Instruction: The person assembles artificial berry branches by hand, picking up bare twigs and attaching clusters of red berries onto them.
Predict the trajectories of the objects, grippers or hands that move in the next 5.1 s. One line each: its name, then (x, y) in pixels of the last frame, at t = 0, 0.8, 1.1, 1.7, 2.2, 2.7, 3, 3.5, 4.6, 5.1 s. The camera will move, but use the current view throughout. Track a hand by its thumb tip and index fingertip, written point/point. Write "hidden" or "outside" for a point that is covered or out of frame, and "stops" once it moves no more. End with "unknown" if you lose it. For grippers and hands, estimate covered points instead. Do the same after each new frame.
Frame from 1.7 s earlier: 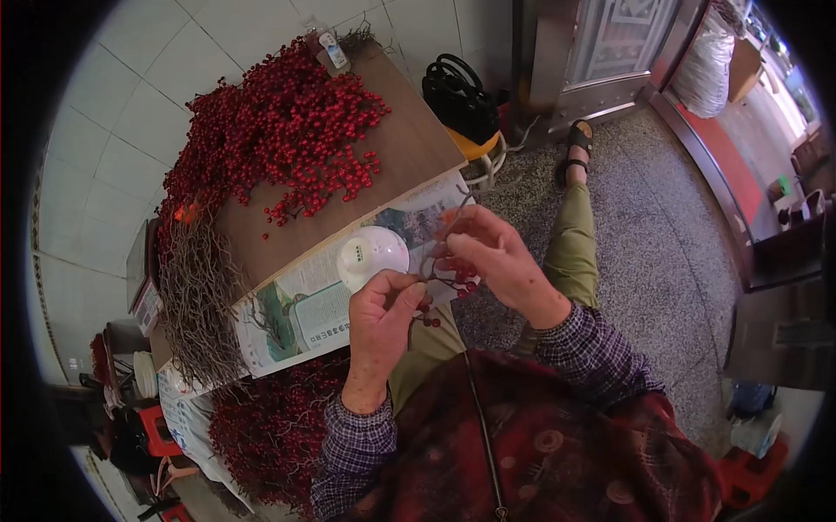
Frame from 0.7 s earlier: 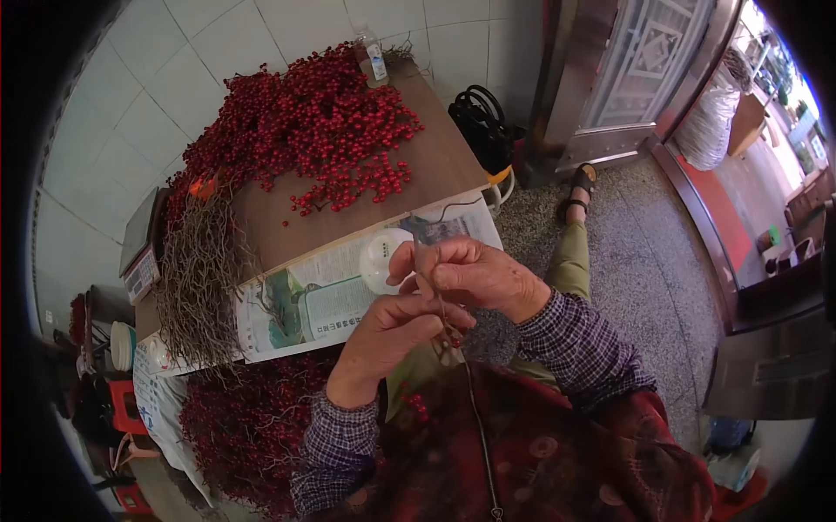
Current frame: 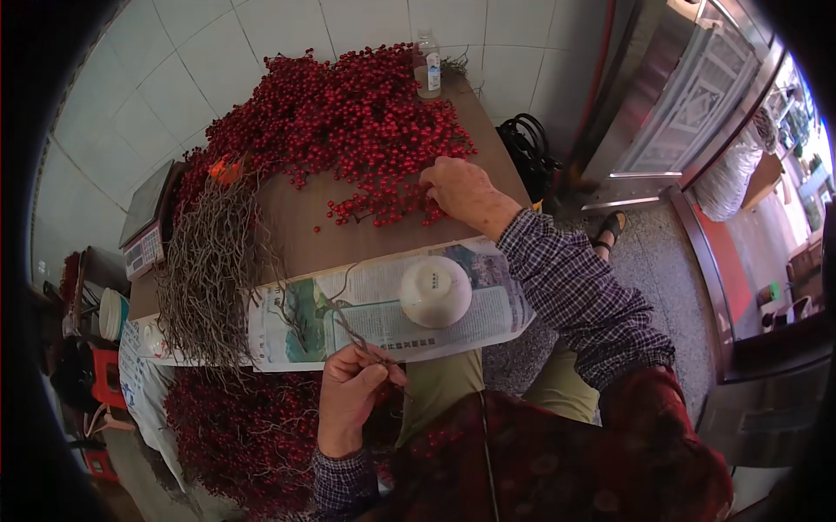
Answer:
brown forked twig with red berries: (379, 359) (360, 359) (357, 358) (368, 351) (394, 345) (410, 346) (421, 313) (408, 294) (440, 301) (489, 317)
small red berry cluster: hidden hidden hidden (460, 182) (482, 256) (484, 270) (504, 264) (513, 260) (526, 289) (544, 311)
left hand: (380, 371)/(381, 358) (365, 363)/(363, 363) (361, 359)/(360, 360) (371, 351)/(370, 350) (401, 347)/(398, 346) (414, 349)/(411, 346) (423, 301)/(426, 298) (425, 287)/(416, 286) (447, 289)/(445, 295) (496, 312)/(495, 316)
right hand: (428, 187)/(428, 182) (430, 175)/(433, 166) (435, 162)/(439, 157) (472, 176)/(466, 175) (519, 242)/(515, 231) (490, 284)/(478, 259) (496, 270)/(493, 253) (510, 265)/(510, 250) (516, 296)/(511, 281) (527, 316)/(522, 305)

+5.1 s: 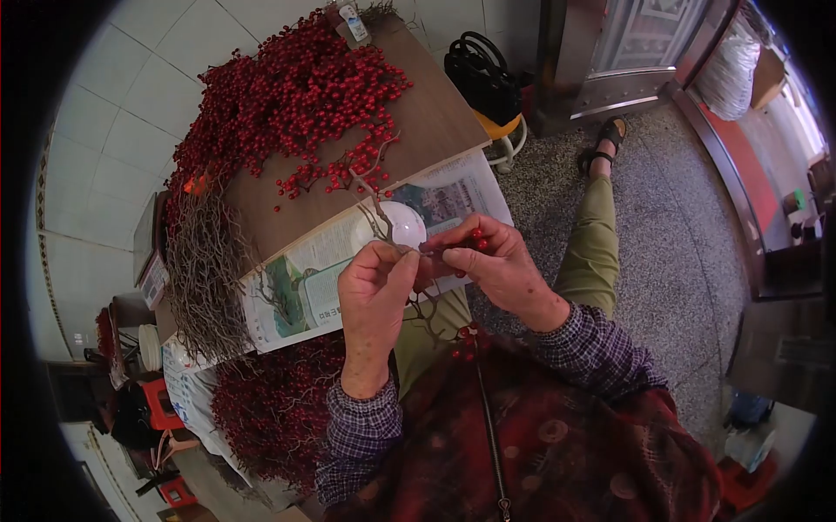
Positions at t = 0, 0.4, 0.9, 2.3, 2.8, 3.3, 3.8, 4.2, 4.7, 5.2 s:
brown forked twig with red berries: (402, 261) (401, 266) (408, 271) (426, 295) (381, 306) (340, 316) (349, 300) (359, 284) (338, 270) (327, 247)
small red berry cluster: (475, 241) (474, 246) (472, 248) (464, 324) (389, 355) (341, 365) (349, 354) (371, 334) (360, 313) (343, 288)
small red berry cluster: hidden hidden hidden hidden hidden (379, 157) (400, 148) (428, 237) (433, 247) (439, 249)
left hand: (409, 254)/(411, 258) (409, 256)/(408, 263) (417, 261)/(413, 268) (418, 300)/(423, 298) (397, 311)/(399, 291) (347, 308)/(354, 299) (356, 293)/(363, 289) (372, 272)/(376, 271) (354, 255)/(356, 256) (349, 242)/(343, 240)
right hand: (451, 251)/(445, 240) (448, 257)/(445, 250) (447, 261)/(442, 256) (435, 271)/(412, 219) (389, 299)/(386, 291) (397, 159)/(382, 145) (413, 164)/(419, 158) (432, 234)/(437, 232) (430, 250)/(438, 243) (432, 257)/(433, 248)

